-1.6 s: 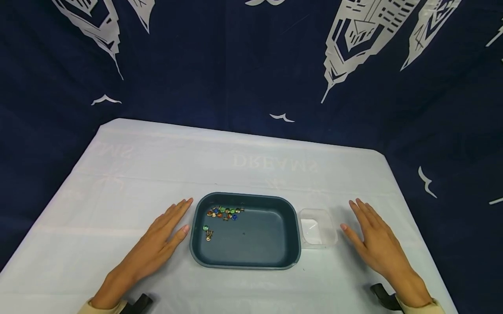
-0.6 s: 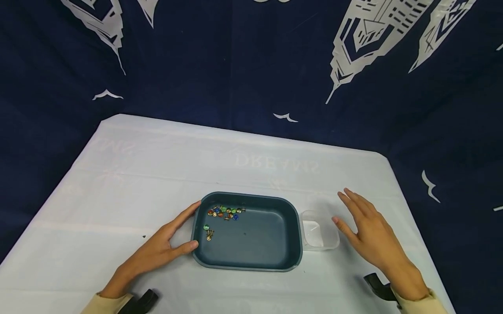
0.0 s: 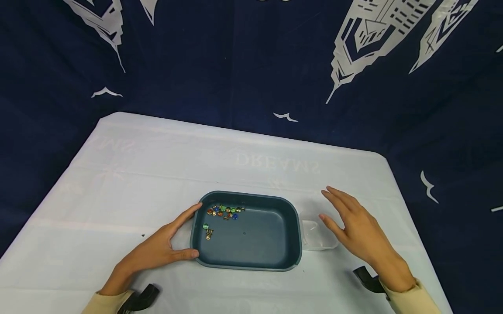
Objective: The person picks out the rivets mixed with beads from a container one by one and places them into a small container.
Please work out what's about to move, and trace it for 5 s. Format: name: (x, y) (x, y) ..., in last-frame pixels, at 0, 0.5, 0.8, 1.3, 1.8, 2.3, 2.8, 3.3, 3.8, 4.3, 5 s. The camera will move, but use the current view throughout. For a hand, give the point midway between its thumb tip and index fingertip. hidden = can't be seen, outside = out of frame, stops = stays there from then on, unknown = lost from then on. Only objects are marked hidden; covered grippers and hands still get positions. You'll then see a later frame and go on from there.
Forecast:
right hand: (327, 204) (312, 202) (301, 201) (287, 201) (268, 204) (260, 205) (257, 206) (249, 212) stops

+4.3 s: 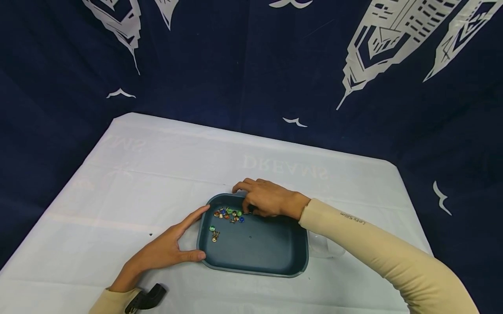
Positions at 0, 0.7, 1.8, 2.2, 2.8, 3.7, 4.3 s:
small metal rivet: hidden hidden hidden (249, 213) (255, 204) (282, 203) (300, 209)
right hand: (256, 215) (255, 215) (255, 216) (255, 215) (260, 204) (287, 205) (304, 211)

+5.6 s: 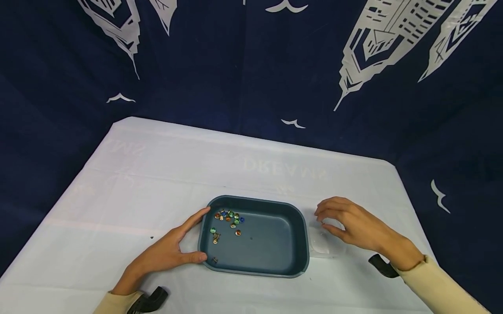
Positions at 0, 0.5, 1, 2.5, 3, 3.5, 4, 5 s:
right hand: (326, 225) (329, 225) (324, 223) (281, 227) (265, 235) (251, 242) (244, 246) (227, 252)

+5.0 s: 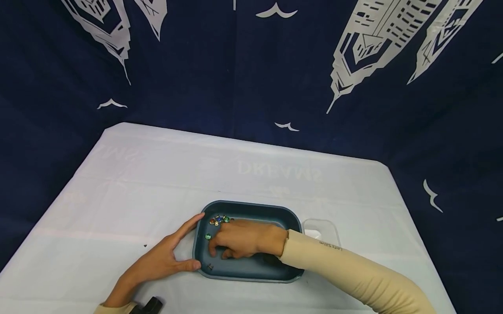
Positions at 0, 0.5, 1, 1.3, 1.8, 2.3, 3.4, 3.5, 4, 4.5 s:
small metal rivet: (211, 267) (211, 267) (211, 267) (211, 267) (211, 267) (212, 265) (222, 248) (226, 245) (236, 235) (260, 232)
right hand: (223, 258) (218, 265) (218, 268) (217, 270) (216, 271) (216, 267) (226, 250) (229, 247) (240, 237) (265, 234)

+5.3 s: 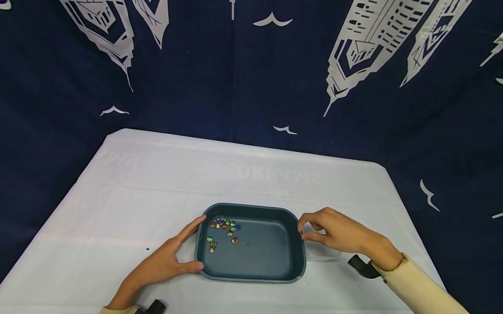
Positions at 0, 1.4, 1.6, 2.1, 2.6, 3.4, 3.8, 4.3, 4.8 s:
small metal rivet: (301, 234) (316, 235) stops
right hand: (305, 237) (323, 237) (318, 235) (303, 233) (289, 233) (254, 236) (241, 241) (226, 246) (220, 248)

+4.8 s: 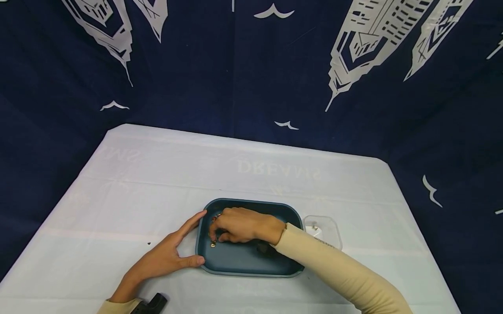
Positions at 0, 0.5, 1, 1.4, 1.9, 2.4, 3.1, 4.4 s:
small metal rivet: (215, 241) (218, 238) (229, 237) (256, 235) (289, 234) (306, 231) (315, 234) hidden
right hand: (221, 242) (224, 241) (234, 240) (261, 236) (294, 236) (311, 234) (320, 235) (260, 234)

